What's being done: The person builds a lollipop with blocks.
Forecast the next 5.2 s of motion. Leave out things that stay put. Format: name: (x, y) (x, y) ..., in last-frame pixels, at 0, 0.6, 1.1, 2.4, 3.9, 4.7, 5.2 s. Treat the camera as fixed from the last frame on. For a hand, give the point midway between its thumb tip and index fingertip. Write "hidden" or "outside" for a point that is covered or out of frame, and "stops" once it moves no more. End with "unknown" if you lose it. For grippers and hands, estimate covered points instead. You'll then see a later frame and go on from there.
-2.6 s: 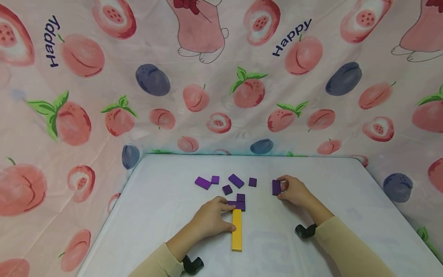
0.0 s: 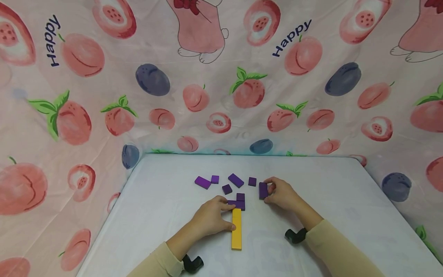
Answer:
dark purple rectangular block: (263, 191) (258, 192) (255, 193) (250, 194) stops
right hand: (265, 192) (260, 193) (257, 193) (251, 194) stops

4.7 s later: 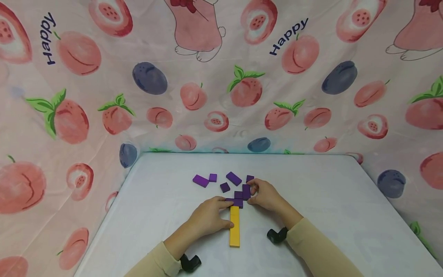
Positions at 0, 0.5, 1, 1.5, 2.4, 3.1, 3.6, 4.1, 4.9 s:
left hand: (236, 214) (235, 211) (234, 207) (228, 200) (225, 194) (225, 191) (225, 189) stops

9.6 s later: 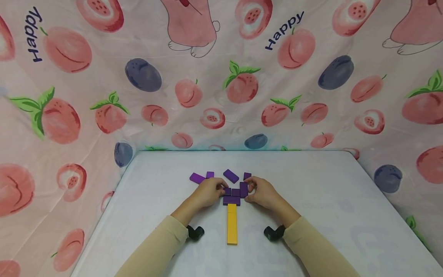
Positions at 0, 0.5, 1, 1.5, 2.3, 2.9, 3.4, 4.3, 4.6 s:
left hand: (227, 189) (228, 189) (228, 190) (228, 190) (227, 188) (223, 186) (217, 183) (208, 181) (204, 179)

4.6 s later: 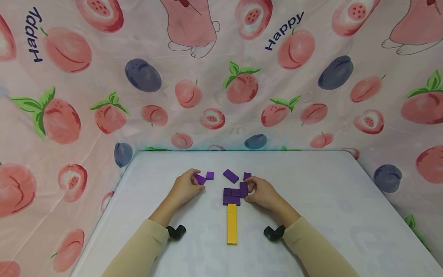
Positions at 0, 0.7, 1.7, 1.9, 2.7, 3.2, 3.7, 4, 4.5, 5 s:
bright purple rectangular block: (199, 178) (198, 179) (199, 177) (199, 177) (198, 178) (202, 177) (206, 179) (209, 180) (212, 183) (215, 185)
left hand: (204, 179) (200, 179) (200, 179) (200, 179) (200, 178) (203, 178) (207, 180) (210, 181) (213, 183) (216, 186)

